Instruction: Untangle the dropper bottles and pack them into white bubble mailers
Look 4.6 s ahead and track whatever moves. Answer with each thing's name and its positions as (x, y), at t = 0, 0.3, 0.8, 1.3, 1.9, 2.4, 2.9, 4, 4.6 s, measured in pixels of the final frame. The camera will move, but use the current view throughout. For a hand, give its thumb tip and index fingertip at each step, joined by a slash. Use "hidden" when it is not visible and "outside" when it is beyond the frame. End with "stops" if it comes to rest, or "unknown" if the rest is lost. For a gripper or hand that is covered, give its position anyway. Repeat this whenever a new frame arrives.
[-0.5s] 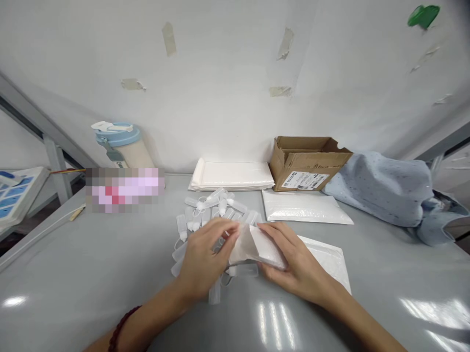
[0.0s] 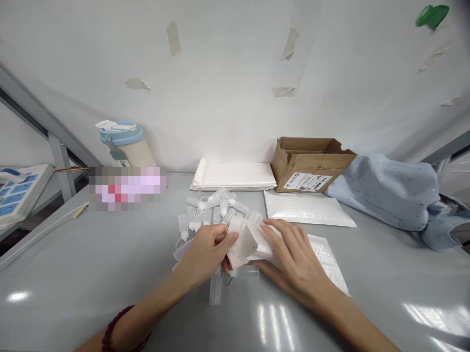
white bubble mailer: (292, 256) (293, 256) (284, 246) (298, 248) (329, 215) (312, 206) (307, 203) stops
white bubble mailer: (234, 174) (234, 174) (234, 174) (234, 174) (234, 174) (234, 174) (234, 174) (232, 168) (268, 204)
left hand: (240, 233)/(231, 251) (244, 234)/(240, 257) (239, 225)/(240, 245) (265, 281)/(266, 247) (262, 216)/(251, 232) (283, 196)/(279, 196) (257, 188)/(254, 181) (237, 183)/(241, 182) (212, 192)/(207, 179)
right hand: (262, 254)/(261, 226) (271, 257)/(254, 229) (275, 256)/(255, 238) (280, 258)/(261, 248) (283, 244)/(304, 233) (296, 222)/(309, 198) (306, 216)/(309, 195) (287, 217)/(306, 191) (315, 221)/(296, 209)

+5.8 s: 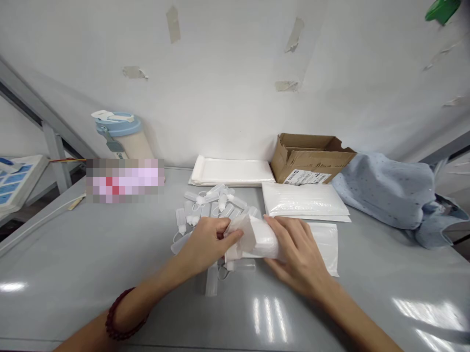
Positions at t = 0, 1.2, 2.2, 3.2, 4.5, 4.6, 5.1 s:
white bubble mailer: (283, 244) (288, 244) (291, 250) (286, 244) (289, 232) (289, 233) (287, 238)
clear dropper bottle: (211, 281) (241, 228) hidden hidden hidden hidden hidden
clear dropper bottle: (243, 264) (243, 264) (243, 264) (243, 264) (243, 275) (243, 274) (244, 230)
left hand: (241, 231)/(229, 245) (232, 233)/(240, 227) (244, 243)/(254, 248) (238, 230)/(243, 224) (224, 277)/(234, 275) (225, 276)/(231, 277) (230, 241)/(231, 238)
right hand: (271, 247)/(263, 218) (277, 248)/(264, 220) (274, 256)/(260, 226) (276, 250)/(265, 218) (287, 244)/(278, 210) (285, 244)/(274, 212) (282, 246)/(268, 216)

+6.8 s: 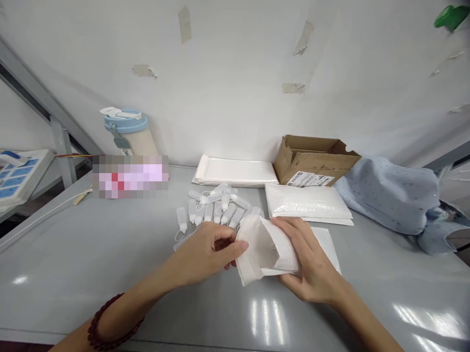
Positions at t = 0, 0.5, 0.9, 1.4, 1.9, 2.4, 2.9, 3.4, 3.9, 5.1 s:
white bubble mailer: (289, 249) (285, 248) (309, 243) (331, 251) hidden hidden (361, 216) (336, 203) (312, 196) (312, 196)
white bubble mailer: (236, 170) (236, 170) (236, 170) (236, 170) (236, 170) (236, 170) (236, 170) (238, 170) (235, 168) (265, 199)
left hand: (247, 243)/(230, 265) (242, 239)/(218, 248) (252, 245)/(257, 247) (254, 252)/(266, 250) (254, 246)/(264, 249) (292, 194)/(291, 199) (270, 193)/(265, 202) (238, 177)/(234, 179) (229, 164)/(233, 163) (187, 174)/(200, 175)
right hand: (284, 264)/(272, 222) (274, 258)/(254, 230) (272, 250)/(257, 235) (276, 255)/(269, 245) (296, 266)/(274, 256) (320, 224)/(385, 215) (296, 217)/(297, 195) (295, 212)/(295, 193) (294, 212)/(296, 193) (318, 227)/(299, 217)

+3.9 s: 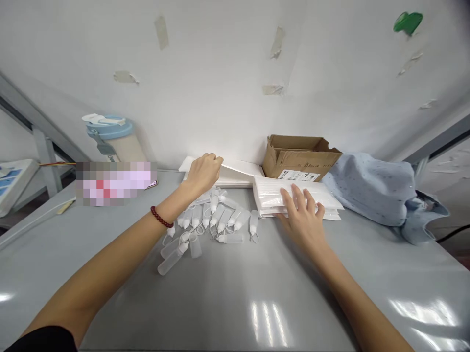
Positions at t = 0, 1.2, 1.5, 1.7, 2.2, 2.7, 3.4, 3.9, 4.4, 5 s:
white bubble mailer: (222, 170) (244, 199) (233, 208) (228, 236) (271, 259) (268, 257) (275, 253) stops
left hand: (215, 166)/(220, 165) (170, 178)/(185, 178) (182, 194)/(184, 203) (187, 207)/(187, 214) (229, 267)/(231, 260) (228, 256)/(211, 259) (190, 235)/(184, 238) (191, 228)/(184, 238) (186, 214)/(186, 223) (186, 208)/(186, 220)
right hand: (281, 210)/(282, 192) (298, 223)/(276, 214) (284, 254)/(269, 222) (282, 274)/(267, 228) (243, 273)/(237, 227) (246, 263)/(236, 230) (249, 255)/(245, 222) (248, 254)/(245, 223) (250, 253)/(245, 221) (244, 259)/(241, 225)

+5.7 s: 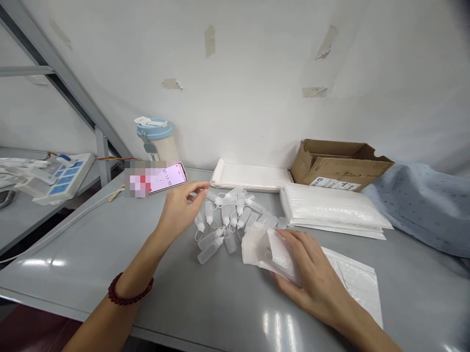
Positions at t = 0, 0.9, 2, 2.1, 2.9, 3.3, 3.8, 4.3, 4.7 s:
clear dropper bottle: hidden hidden (207, 200) (213, 198) (256, 230) hidden hidden hidden hidden
left hand: (207, 190)/(211, 186) (214, 201)/(219, 199) (207, 202)/(211, 186) (212, 200)/(214, 180) (253, 236)/(255, 226) (256, 240)/(249, 229) (257, 247)/(245, 256) (260, 256)/(258, 266) (196, 201)/(198, 204)
right hand: (279, 266)/(276, 234) (283, 262)/(282, 230) (278, 262)/(278, 230) (278, 263)/(278, 230) (278, 260)/(278, 230) (275, 259)/(276, 230) (274, 261)/(273, 231) (270, 270)/(268, 237) (281, 266)/(281, 234)

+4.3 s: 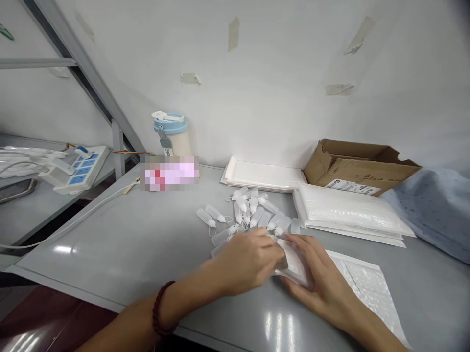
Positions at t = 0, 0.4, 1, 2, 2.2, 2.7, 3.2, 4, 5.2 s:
white bubble mailer: (334, 279) (331, 271) (336, 272) (340, 281) (343, 285) (336, 278) (316, 282) (316, 283) (331, 278)
clear dropper bottle: (214, 213) (214, 213) (220, 213) (276, 249) hidden hidden hidden hidden hidden
left hand: (276, 256)/(273, 265) (211, 198)/(212, 200) (223, 215)/(224, 214) (274, 249)/(268, 252) (283, 259)/(269, 269) (275, 242)/(266, 235) (254, 252)/(242, 264) (260, 252)/(245, 262) (262, 255)/(270, 254)
right hand: (285, 270)/(285, 237) (298, 267)/(300, 235) (319, 278)/(329, 248) (298, 277)/(281, 236) (296, 282)/(278, 242) (303, 274)/(290, 238) (283, 284)/(274, 273) (277, 290)/(268, 272) (313, 295)/(284, 278)

